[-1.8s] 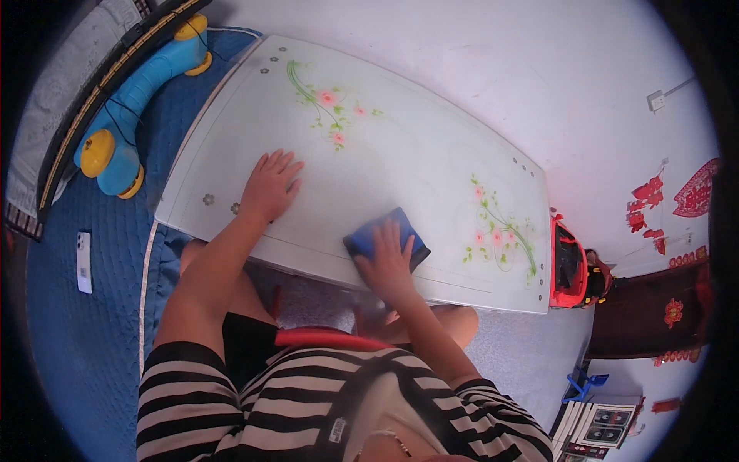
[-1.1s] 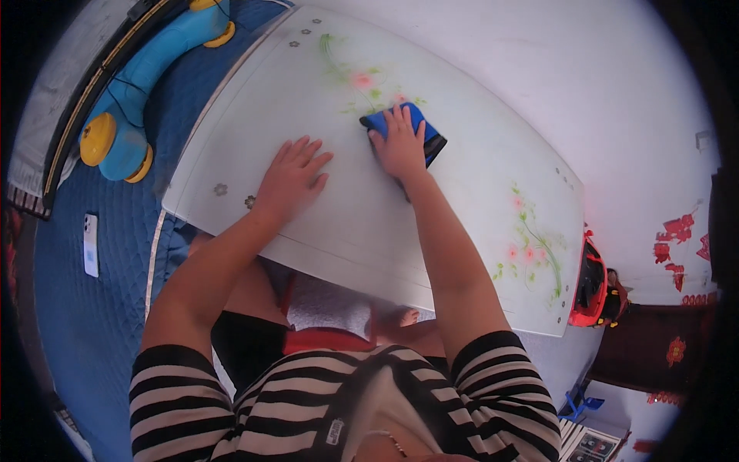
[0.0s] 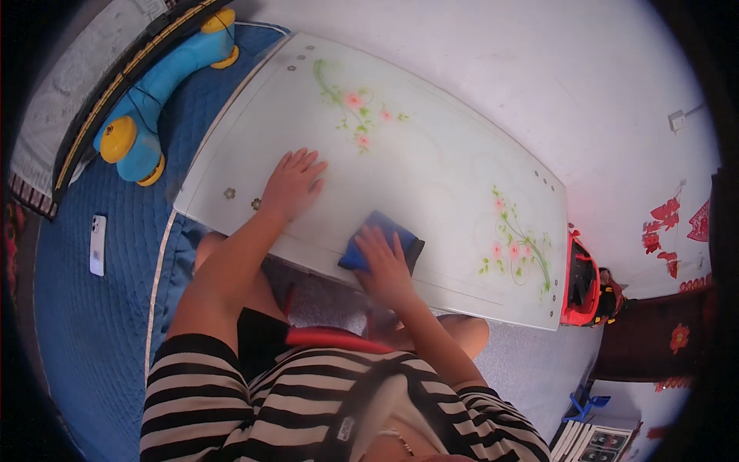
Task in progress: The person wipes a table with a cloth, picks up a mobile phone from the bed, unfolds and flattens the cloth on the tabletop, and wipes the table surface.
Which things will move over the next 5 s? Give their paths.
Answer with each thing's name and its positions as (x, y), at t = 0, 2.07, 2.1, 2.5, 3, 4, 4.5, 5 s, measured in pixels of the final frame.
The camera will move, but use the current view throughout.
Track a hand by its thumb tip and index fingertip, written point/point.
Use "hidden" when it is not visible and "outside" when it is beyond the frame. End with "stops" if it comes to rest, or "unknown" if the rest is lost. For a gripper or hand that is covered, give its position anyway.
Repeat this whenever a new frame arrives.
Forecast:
blue and black cloth: (381, 247) (423, 204) (425, 198) (453, 160) (445, 187) (448, 202) (461, 176) (436, 244)
left hand: (319, 181)/(323, 163) (297, 178)/(306, 156) (297, 179)/(306, 156) (294, 185)/(305, 157) (299, 180)/(307, 157) (291, 178)/(301, 155) stops
right hand: (357, 271)/(359, 235) (396, 213)/(405, 187) (399, 203)/(409, 178) (431, 147)/(443, 136) (422, 183)/(436, 163) (426, 195)/(439, 177) (441, 162)/(455, 152) (408, 243)/(428, 221)

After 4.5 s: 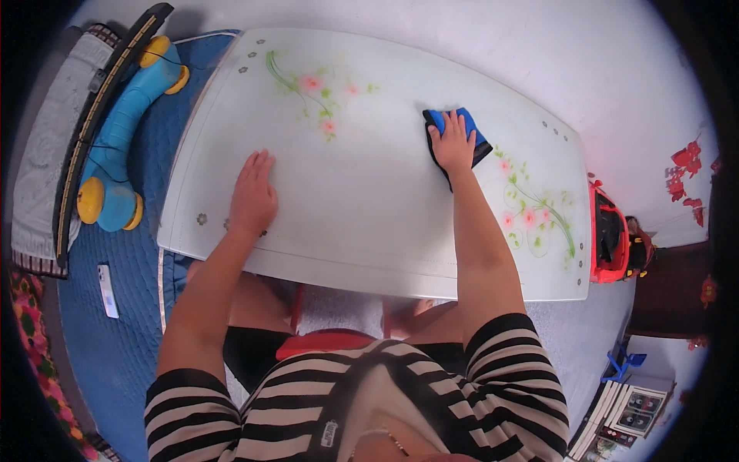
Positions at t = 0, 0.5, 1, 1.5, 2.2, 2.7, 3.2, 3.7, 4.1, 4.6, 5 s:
blue and black cloth: (456, 140) (436, 224) (453, 236) (498, 180) (483, 200) (426, 237) (418, 152) (344, 104) (353, 194) (515, 234) (490, 162)
right hand: (430, 128)/(444, 114) (405, 228)/(422, 200) (424, 229)/(445, 206) (477, 160)/(497, 153) (456, 189)/(483, 175) (391, 243)/(415, 212) (385, 149)/(406, 125) (313, 112)/(330, 85) (320, 224)/(323, 185) (491, 220)/(511, 207) (464, 146)/(490, 139)

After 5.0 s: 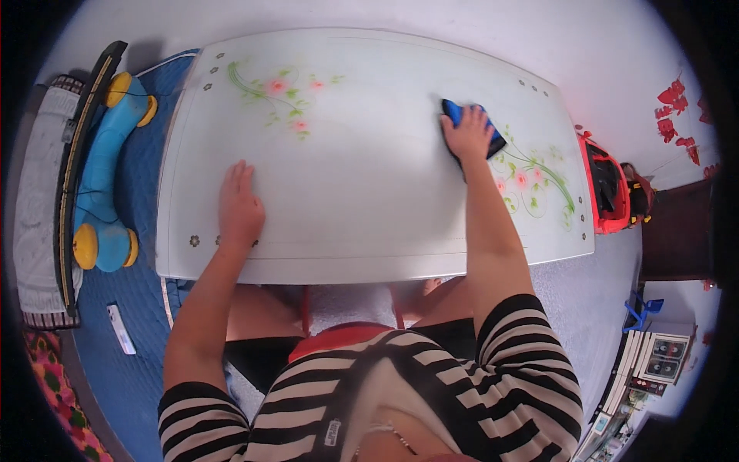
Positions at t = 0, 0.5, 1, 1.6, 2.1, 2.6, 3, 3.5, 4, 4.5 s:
blue and black cloth: (472, 129) (354, 182) (473, 215) (447, 113) (314, 158) (424, 213) (431, 127) (303, 128) (364, 237) (346, 158)
right hand: (443, 118)/(468, 107) (328, 210)/(333, 166) (445, 222)/(465, 192) (418, 103)/(445, 91) (289, 189)/(292, 146) (401, 236)/(407, 195) (399, 122)/(423, 101) (279, 153)/(284, 116) (348, 275)/(336, 231) (323, 181)/(322, 145)

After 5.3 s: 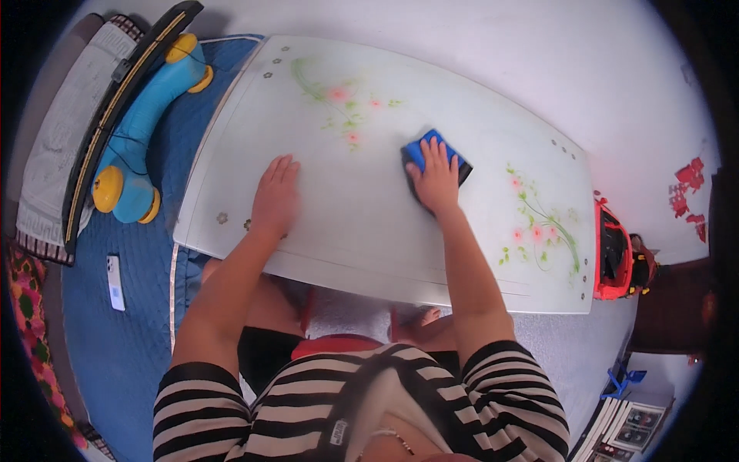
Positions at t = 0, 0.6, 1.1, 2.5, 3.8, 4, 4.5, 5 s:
blue and black cloth: (435, 164) (440, 236) (464, 155) (491, 212) (403, 219) (381, 178) (359, 121) (367, 241)
right hand: (409, 167)/(425, 142) (411, 245)/(427, 213) (439, 144)/(456, 129) (470, 203)/(490, 186) (376, 237)/(388, 199) (354, 196)/(364, 160) (330, 128)/(345, 102) (352, 269)/(347, 227)

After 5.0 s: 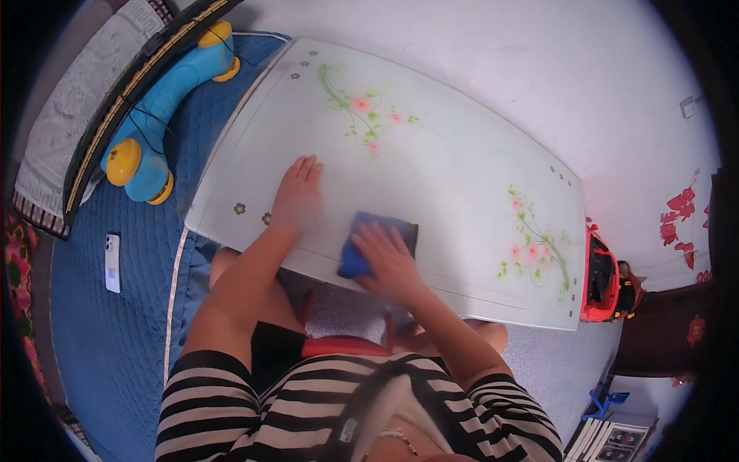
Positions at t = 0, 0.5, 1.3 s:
blue and black cloth: (378, 246) (446, 160) (362, 228)
right hand: (360, 272)/(360, 231) (419, 150)/(446, 136) (337, 250)/(339, 211)

